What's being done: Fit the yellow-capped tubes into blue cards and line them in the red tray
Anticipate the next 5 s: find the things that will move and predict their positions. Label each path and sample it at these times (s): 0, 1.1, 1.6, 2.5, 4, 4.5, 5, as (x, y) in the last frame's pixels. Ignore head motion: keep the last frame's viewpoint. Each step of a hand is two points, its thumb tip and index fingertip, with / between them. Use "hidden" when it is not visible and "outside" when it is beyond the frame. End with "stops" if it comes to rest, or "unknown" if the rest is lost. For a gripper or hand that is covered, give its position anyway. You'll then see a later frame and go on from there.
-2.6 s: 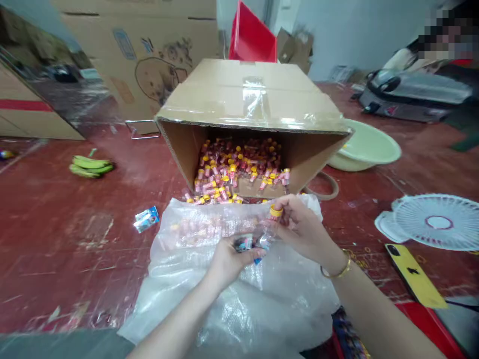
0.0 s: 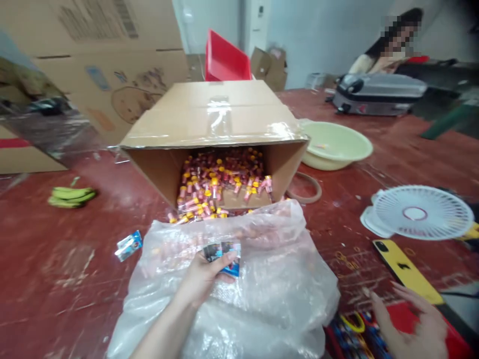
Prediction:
stack of blue cards: (224, 256) (210, 258) (221, 265) (217, 247) (227, 270) (219, 270) (199, 267)
yellow-capped tube: hidden (241, 228) (234, 238) (234, 262) outside hidden hidden
left hand: (238, 253)/(235, 253) (232, 259)/(231, 256) (238, 262)/(238, 261) (237, 240)/(243, 238) (244, 264)/(243, 260) (232, 266)/(228, 265) (209, 260)/(216, 262)
right hand: (373, 297)/(394, 295) (243, 234)/(248, 220) (237, 240)/(241, 230) (224, 294)/(235, 246) outside unknown

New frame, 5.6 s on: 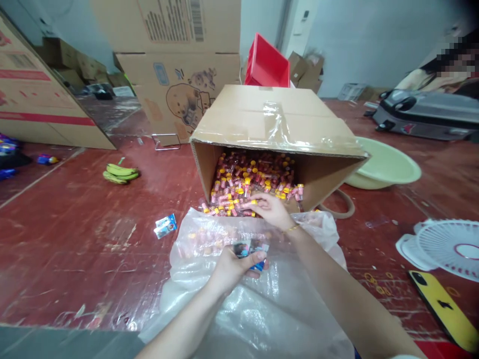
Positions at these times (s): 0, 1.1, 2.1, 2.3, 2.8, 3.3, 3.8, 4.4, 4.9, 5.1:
stack of blue cards: (251, 254) (262, 248) (274, 243) (274, 243) (279, 252) (287, 250) (274, 250) (259, 245) (265, 245) (265, 246)
yellow-capped tube: (249, 204) (281, 250) (295, 254) (295, 255) (344, 263) outside hidden hidden hidden hidden
yellow-capped tube: hidden hidden hidden hidden hidden hidden hidden (277, 202) (291, 221) (282, 225)
left hand: (266, 251)/(264, 252) (287, 245)/(287, 245) (304, 249)/(299, 246) (304, 247)/(298, 245) (296, 242)/(292, 240) (306, 245)/(297, 242) (291, 251)/(283, 251) (277, 243)/(274, 245) (288, 252)/(279, 248) (289, 253)/(279, 252)
right hand: (248, 207)/(248, 202) (285, 248)/(288, 237) (283, 271)/(298, 243) (283, 272)/(298, 244) (329, 274)/(360, 254) outside (417, 339)/(433, 333) (271, 199)/(271, 198) (293, 229)/(298, 215) (286, 233)/(288, 219)

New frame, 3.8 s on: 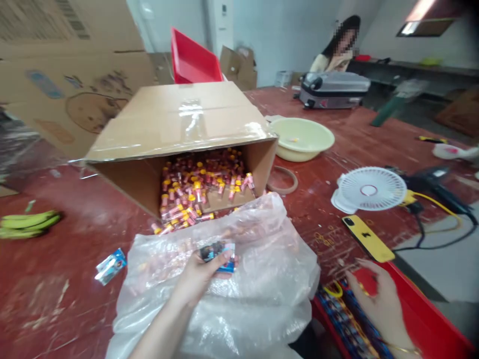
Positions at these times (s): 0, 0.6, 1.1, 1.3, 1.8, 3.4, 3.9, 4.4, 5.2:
stack of blue cards: (219, 255) (202, 257) (208, 255) (208, 256) (202, 247) (215, 254) (228, 243) (219, 249) (199, 259)
yellow-capped tube: hidden (227, 200) (219, 224) (212, 231) (217, 248) (287, 233) (396, 335) hidden hidden
left hand: (232, 251)/(231, 251) (215, 250)/(219, 249) (227, 254)/(225, 250) (229, 254)/(225, 255) (221, 234)/(230, 240) (229, 241)/(233, 236) (241, 232)/(240, 230) (231, 243)/(232, 241) (209, 251)/(214, 252)
right hand: (349, 275)/(357, 264) (219, 199)/(221, 198) (222, 231)/(223, 215) (218, 237)/(215, 223) (211, 288)/(217, 236) (277, 247)/(295, 222) (380, 331)/(407, 341) (355, 261)/(365, 256) (214, 215)/(212, 208)

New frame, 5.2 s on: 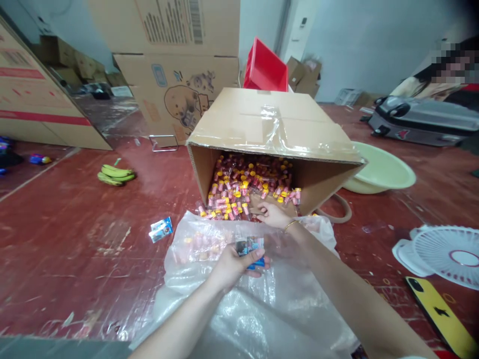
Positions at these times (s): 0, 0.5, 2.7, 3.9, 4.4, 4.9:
stack of blue cards: (251, 251) (242, 250) (266, 251) (247, 255) (255, 253) (255, 252)
yellow-capped tube: (257, 210) (253, 201) hidden hidden hidden hidden
yellow-capped tube: hidden hidden hidden (240, 201) (277, 220) (280, 231)
left hand: (265, 248)/(264, 251) (260, 249)/(256, 256) (284, 252)/(278, 243) (264, 254)/(260, 256) (273, 255)/(268, 252) (276, 264)/(266, 258)
right hand: (256, 215)/(256, 207) (250, 205)/(253, 194) unknown

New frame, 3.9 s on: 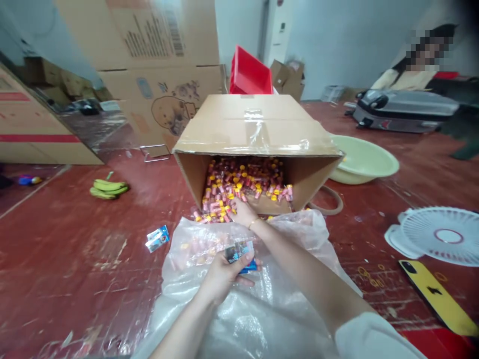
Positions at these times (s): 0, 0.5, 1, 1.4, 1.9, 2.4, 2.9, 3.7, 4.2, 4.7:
stack of blue cards: (241, 255) (249, 253) (249, 251) (246, 250) (257, 247) (252, 253) (257, 241) (260, 248) (263, 247) (266, 245)
yellow-capped tube: (233, 203) (266, 218) (267, 228) (266, 235) (275, 250) (276, 248) (275, 252) (282, 252) outside outside
left hand: (256, 252)/(254, 255) (265, 252)/(262, 250) (268, 260)/(260, 256) (270, 252)/(269, 249) (276, 240)/(281, 246) (274, 255)/(271, 255) (277, 238)/(278, 235) (285, 254)/(283, 247) unknown
right hand: (229, 207)/(233, 207) (267, 221)/(270, 206) (274, 235)/(275, 221) (270, 234)/(271, 227) (281, 241)/(284, 241) (285, 236)/(286, 236) (263, 279)/(274, 236) (270, 272)/(282, 241) outside outside

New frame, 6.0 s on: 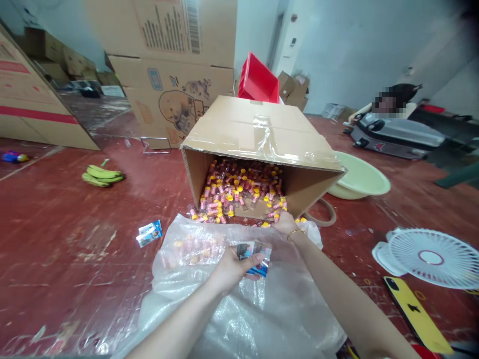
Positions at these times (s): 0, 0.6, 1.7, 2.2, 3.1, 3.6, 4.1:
stack of blue cards: (254, 256) (248, 251) (254, 243) (262, 251) (266, 255) (252, 253) (261, 258)
yellow-capped tube: hidden (274, 231) (273, 252) outside hidden hidden hidden
yellow-capped tube: hidden hidden hidden hidden hidden (274, 215) (288, 234)
left hand: (267, 253)/(267, 253) (269, 255)/(265, 254) (281, 249)/(277, 242) (281, 256)/(273, 244) (283, 259)/(274, 255) (266, 247)/(267, 247) (280, 256)/(276, 257)

